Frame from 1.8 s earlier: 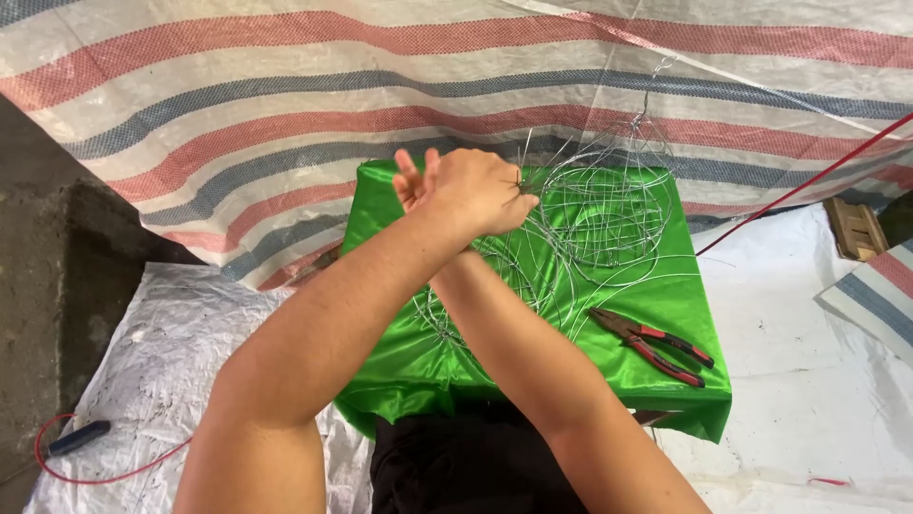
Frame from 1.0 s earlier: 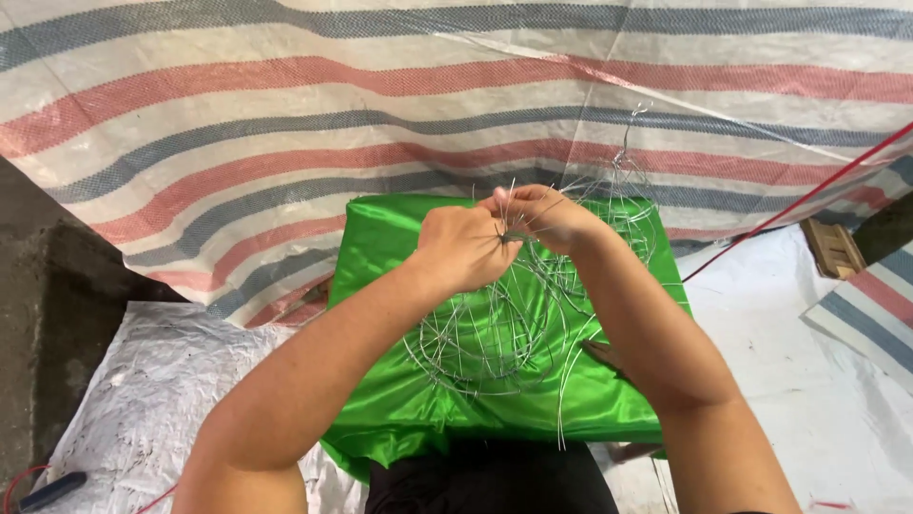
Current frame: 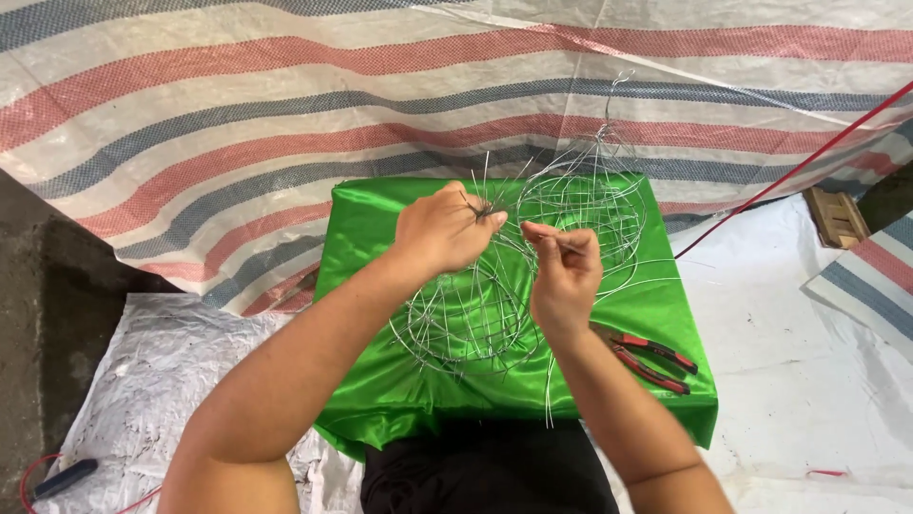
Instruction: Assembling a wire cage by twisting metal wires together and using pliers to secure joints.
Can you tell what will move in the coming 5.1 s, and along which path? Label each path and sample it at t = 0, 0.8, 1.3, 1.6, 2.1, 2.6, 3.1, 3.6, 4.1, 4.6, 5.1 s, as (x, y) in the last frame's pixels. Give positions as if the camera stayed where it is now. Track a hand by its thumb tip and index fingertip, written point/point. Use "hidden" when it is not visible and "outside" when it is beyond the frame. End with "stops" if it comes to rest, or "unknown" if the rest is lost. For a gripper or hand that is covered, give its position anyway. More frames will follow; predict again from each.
left hand: (501, 206)/(486, 224) (497, 224)/(461, 238) (486, 226)/(472, 212) (482, 233)/(468, 220) (472, 247)/(454, 212) (470, 211)/(441, 222) (462, 202)/(452, 216) (436, 195)/(450, 216) (429, 224)/(446, 217) (441, 222)/(453, 231) (467, 247)/(463, 225)
right hand: (545, 235)/(553, 243) (411, 297)/(424, 246) (416, 327)/(410, 271) (494, 263)/(506, 233) (459, 261)/(473, 219) (462, 253)/(479, 222) (459, 191)/(452, 206) (445, 189)/(436, 196) (477, 180)/(476, 186) (531, 200)/(527, 204) (521, 202)/(516, 205)

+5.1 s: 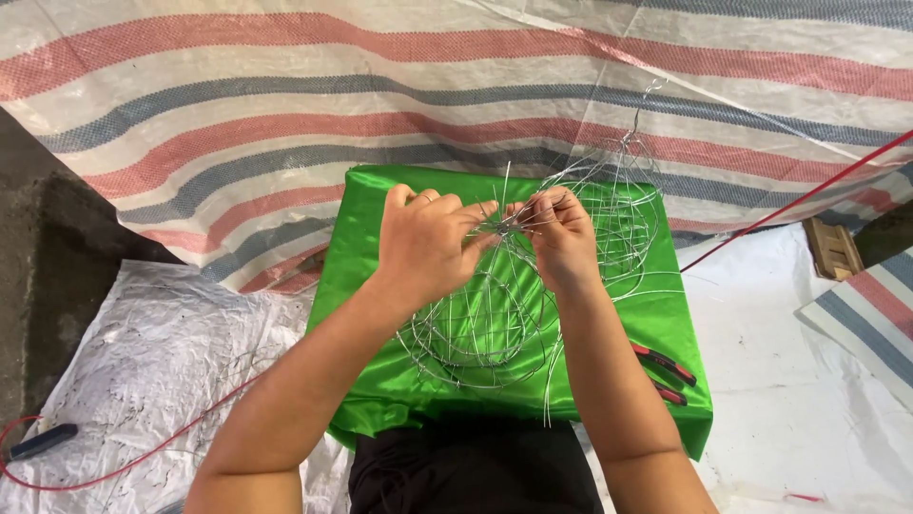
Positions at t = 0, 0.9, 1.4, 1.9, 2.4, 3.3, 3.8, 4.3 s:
silver wire cage with splayed wire ends: (478, 300) (475, 299) (466, 301) (467, 296) (464, 302) (458, 305) (466, 306) (470, 308)
left hand: (491, 237)/(489, 215) (494, 226)/(484, 234) (456, 225)/(472, 236) (492, 244)/(500, 222) (508, 235)/(498, 232) (509, 288)/(467, 236) (500, 267)/(480, 233) (481, 239)/(491, 243)
right hand: (544, 199)/(538, 201) (499, 236)/(513, 225) (486, 239)/(498, 226) (500, 235)/(504, 229) (488, 274)/(497, 238) (512, 273)/(486, 247) (497, 267)/(498, 242) (518, 239)/(514, 233)

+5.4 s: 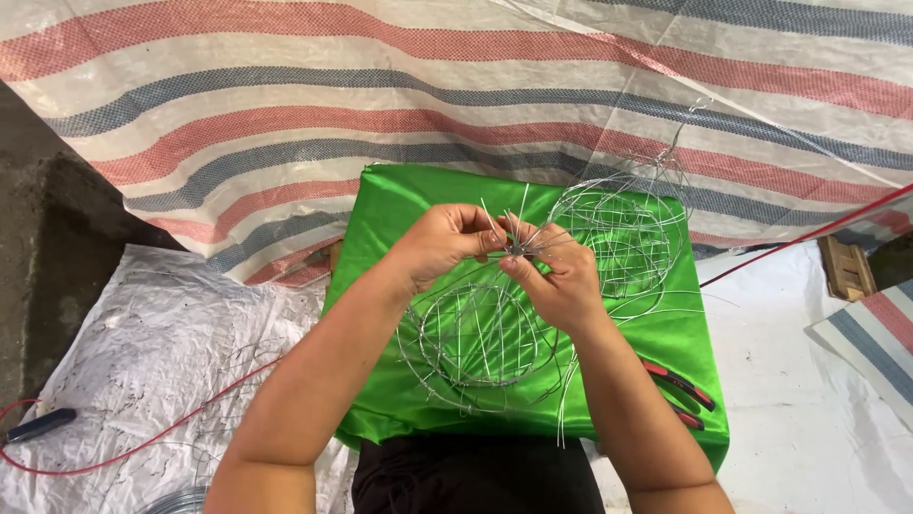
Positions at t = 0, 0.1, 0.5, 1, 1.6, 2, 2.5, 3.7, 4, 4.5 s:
left hand: (507, 239)/(503, 234) (505, 240)/(498, 235) (509, 226)/(502, 231) (513, 241)/(498, 231) (512, 264)/(527, 220) (511, 285)/(495, 238) (513, 256)/(492, 253) (509, 247)/(530, 231) (507, 269)/(544, 250) (528, 259)/(527, 245)
right hand: (498, 258)/(502, 226) (501, 260)/(502, 230) (503, 263)/(505, 218) (501, 268)/(496, 227) (507, 283)/(504, 237) (509, 292)/(515, 248) (512, 254)/(532, 258) (513, 271)/(532, 249) (520, 271)/(542, 257) (515, 278)/(511, 269)

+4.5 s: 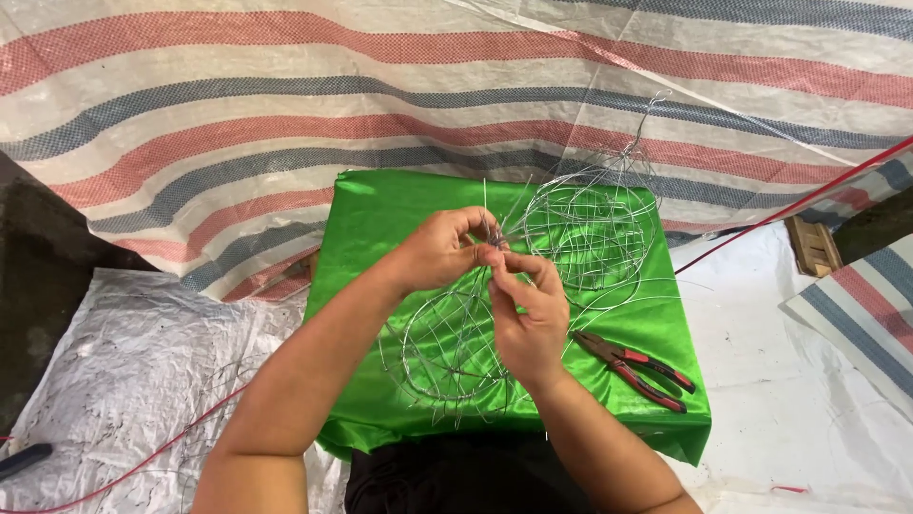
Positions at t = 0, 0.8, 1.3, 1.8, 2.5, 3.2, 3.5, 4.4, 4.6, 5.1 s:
silver wire cage with splayed wire ends: (459, 326) (454, 335) (452, 336) (455, 340) (458, 344) (451, 337) stops
left hand: (503, 258)/(503, 244) (502, 252)/(494, 248) (459, 254)/(474, 244) (472, 266)/(479, 238) (471, 256)/(480, 235) (461, 268)/(465, 256) (473, 276)/(466, 262) (474, 266)/(477, 255) (476, 259)/(478, 250) (482, 250)/(481, 238)
right hand: (492, 278)/(487, 270) (481, 285)/(479, 270) (502, 260)/(499, 247) (475, 284)/(474, 263) (460, 272)/(485, 270) (472, 261)/(479, 256) (453, 281)/(478, 250) (496, 264)/(489, 261) (500, 258)/(490, 261) (498, 251)/(495, 263)

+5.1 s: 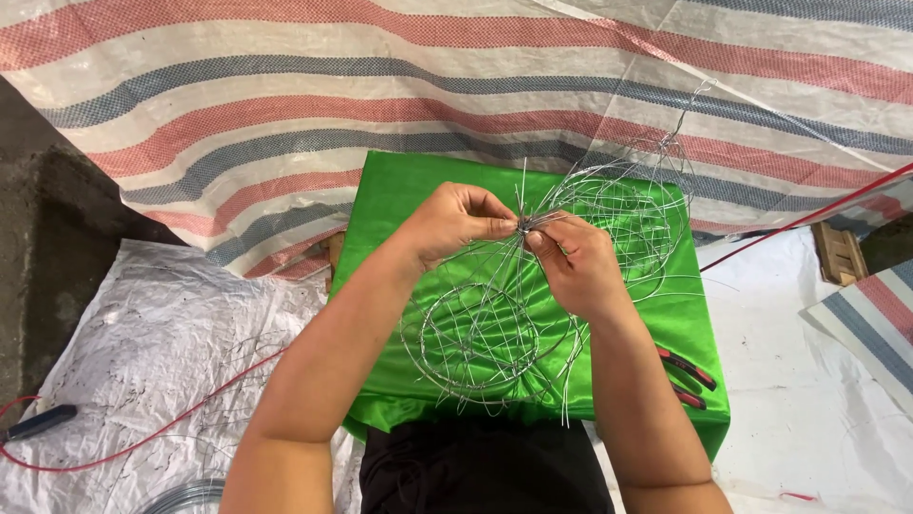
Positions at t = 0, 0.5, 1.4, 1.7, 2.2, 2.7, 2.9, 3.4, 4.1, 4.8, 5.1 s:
silver wire cage with splayed wire ends: (488, 314) (485, 315) (492, 321) (498, 318) (503, 318) (504, 317) (506, 309) (486, 240) (444, 247) (465, 289) (463, 293)
red and black pliers: (678, 373) (678, 373) (678, 373) (678, 373) (647, 355) (689, 352) (689, 384) (611, 372) (559, 351) (578, 255) (569, 254)
left hand: (517, 231)/(517, 219) (515, 230)/(512, 213) (502, 234)/(504, 225) (529, 284)/(506, 233) (548, 274)/(513, 235) (528, 261)/(516, 227) (538, 252)/(526, 219) (534, 288)/(533, 211) (520, 269)/(503, 223) (524, 254)/(483, 231) (519, 249)/(489, 225)
right hand: (533, 234)/(528, 246) (531, 233)/(522, 241) (558, 244)/(542, 238) (575, 261)/(569, 240) (639, 383)/(660, 346) (681, 371)/(689, 354) (673, 404)/(643, 374) (599, 390)/(555, 333) (557, 389)/(521, 325) (583, 280)/(569, 228) (579, 280)/(563, 230)

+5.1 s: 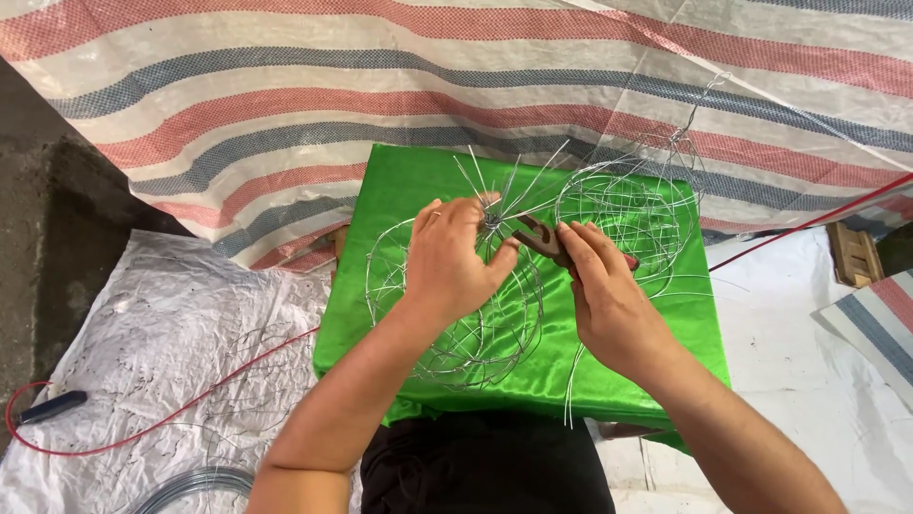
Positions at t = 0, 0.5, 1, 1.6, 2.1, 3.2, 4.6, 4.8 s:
silver wire cage with splayed wire ends: (459, 288) (462, 290) (462, 298) (447, 295) (444, 296) (427, 292) (484, 254) (486, 248)
red and black pliers: (564, 250) (552, 249) (548, 243) (609, 248) (616, 268) (606, 312) (612, 321) (602, 324)
left hand: (517, 245)/(486, 220) (514, 254)/(496, 222) (516, 257)/(496, 230) (495, 221)/(457, 177) (481, 212)/(474, 210) (388, 286)/(399, 213) (419, 239)/(410, 226) (428, 245)/(415, 232)
right hand: (577, 277)/(561, 226) (565, 273)/(546, 231) (569, 265)/(563, 233) (620, 277)/(615, 230) (622, 295)/(618, 252) (601, 340)/(593, 300) (611, 341)/(607, 300) (596, 340)/(591, 305)

